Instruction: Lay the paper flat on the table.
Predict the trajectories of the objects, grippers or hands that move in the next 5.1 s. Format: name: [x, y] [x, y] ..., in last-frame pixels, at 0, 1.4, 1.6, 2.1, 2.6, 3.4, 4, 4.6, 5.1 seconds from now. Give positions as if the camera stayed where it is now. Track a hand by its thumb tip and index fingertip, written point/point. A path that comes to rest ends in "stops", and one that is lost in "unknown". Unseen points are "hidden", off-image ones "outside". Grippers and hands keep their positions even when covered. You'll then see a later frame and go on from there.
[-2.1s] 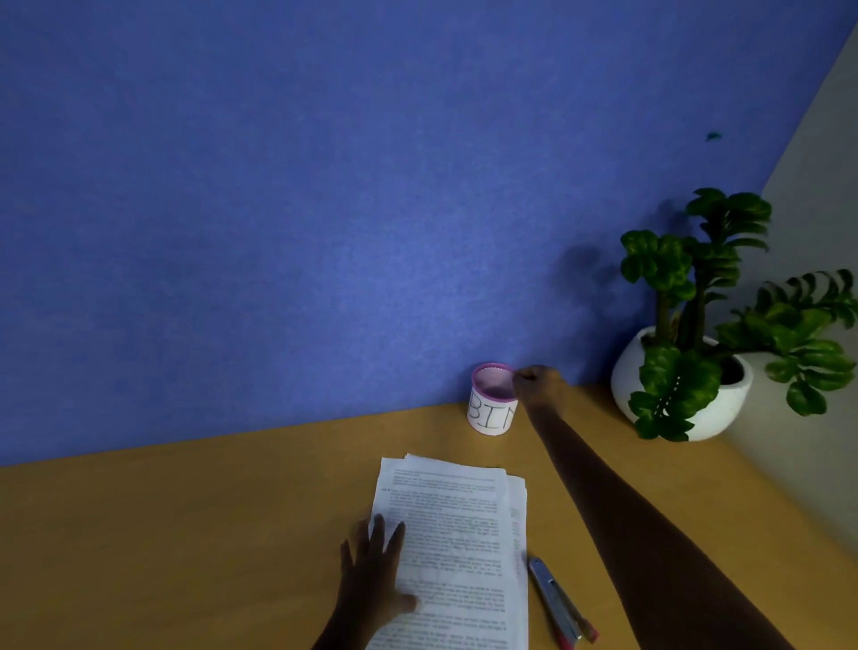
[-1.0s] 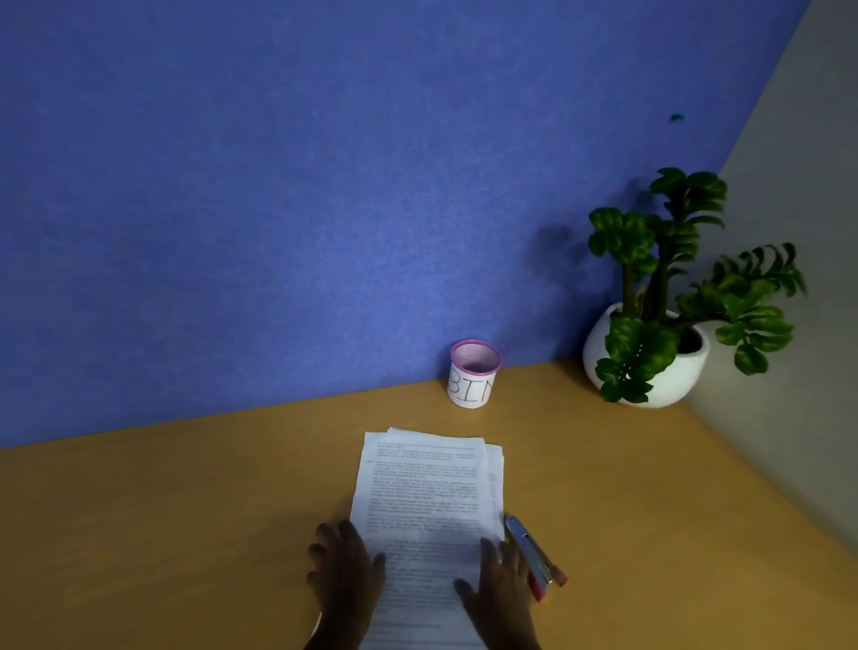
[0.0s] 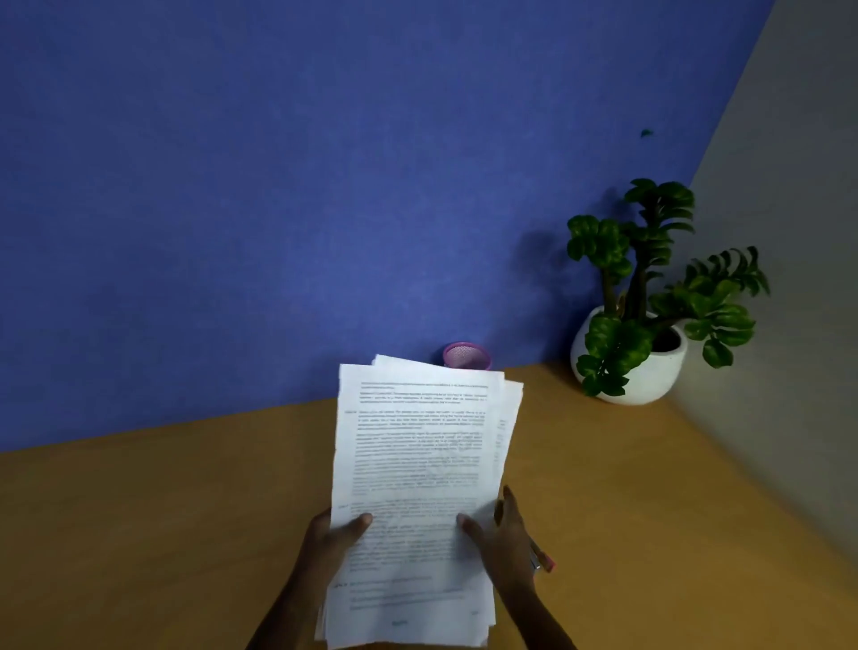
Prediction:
stack of printed white papers: [417, 503] [412, 460] [411, 460] [409, 463] [384, 476] [387, 477] [395, 472] [406, 474] [404, 482]
pink and silver stapler: [539, 556] [539, 556] [539, 556] [539, 556] [517, 547] [484, 483] [491, 451] [442, 342] [415, 365]
left hand: [369, 523]/[372, 499] [378, 475]/[380, 445] [371, 470]/[376, 447] [361, 436]/[371, 423] [351, 420]/[363, 406] [356, 422]/[364, 408] [368, 415]/[374, 405] [387, 412]/[394, 400] [391, 411]/[385, 392]
right hand: [457, 519]/[496, 485] [470, 474]/[471, 450] [471, 479]/[468, 466] [475, 482]/[469, 470] [501, 523]/[518, 508] [497, 478]/[492, 476] [495, 425]/[463, 421] [426, 351]/[412, 310] [405, 358]/[393, 317]

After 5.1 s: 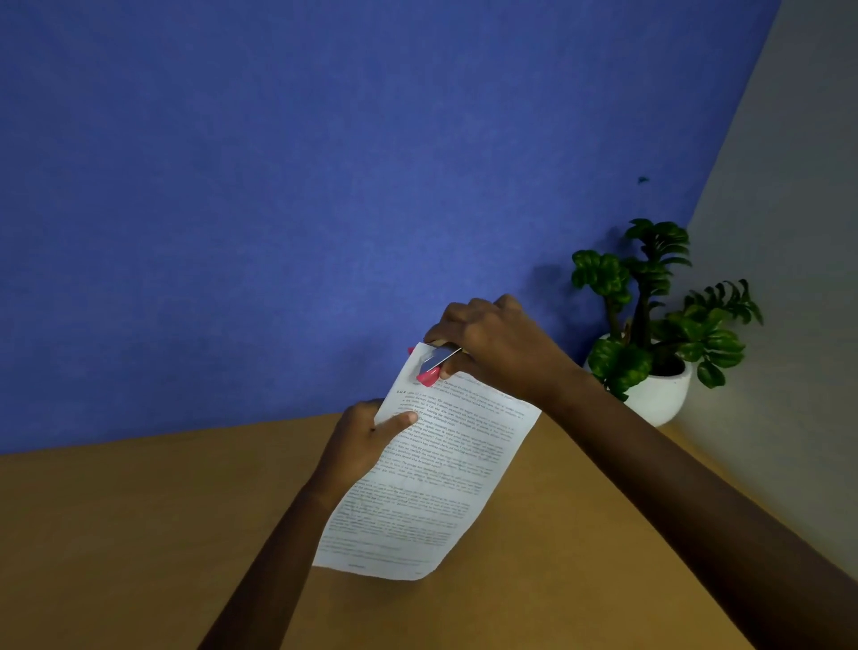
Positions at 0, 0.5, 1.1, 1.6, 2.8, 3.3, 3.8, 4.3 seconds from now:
stack of printed white papers: [424, 472] [424, 483] [421, 492] [416, 469] [405, 454] [395, 463] [382, 476] [358, 483]
pink and silver stapler: [437, 360] [442, 368] [440, 370] [505, 360] hidden hidden [533, 548] [533, 548]
left hand: [414, 409]/[410, 394] [415, 415]/[412, 400] [424, 414]/[423, 399] [406, 402]/[413, 400] [382, 406]/[388, 393] [354, 400]/[362, 384] [316, 506]/[327, 490] [295, 524]/[295, 511]
right hand: [428, 362]/[419, 329] [437, 368]/[420, 337] [450, 378]/[447, 361] [495, 364]/[506, 346] [499, 509]/[522, 490] [467, 499]/[462, 501] [448, 494]/[444, 495] [417, 500]/[428, 487]

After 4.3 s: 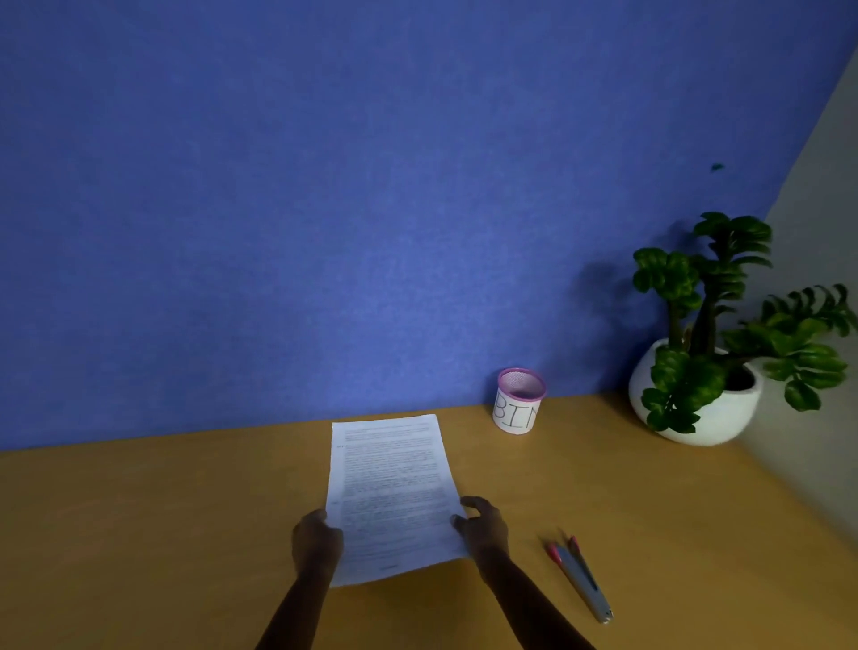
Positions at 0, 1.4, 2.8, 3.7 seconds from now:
pink and silver stapler: [581, 579] [569, 560] [456, 482] [463, 492]
left hand: [326, 538]/[325, 522] [359, 523]/[341, 537] [369, 515]/[353, 473] [432, 554]/[405, 501]
right hand: [454, 517]/[464, 501] [548, 555]/[579, 528] [453, 489]/[472, 465] [502, 548]/[523, 515]

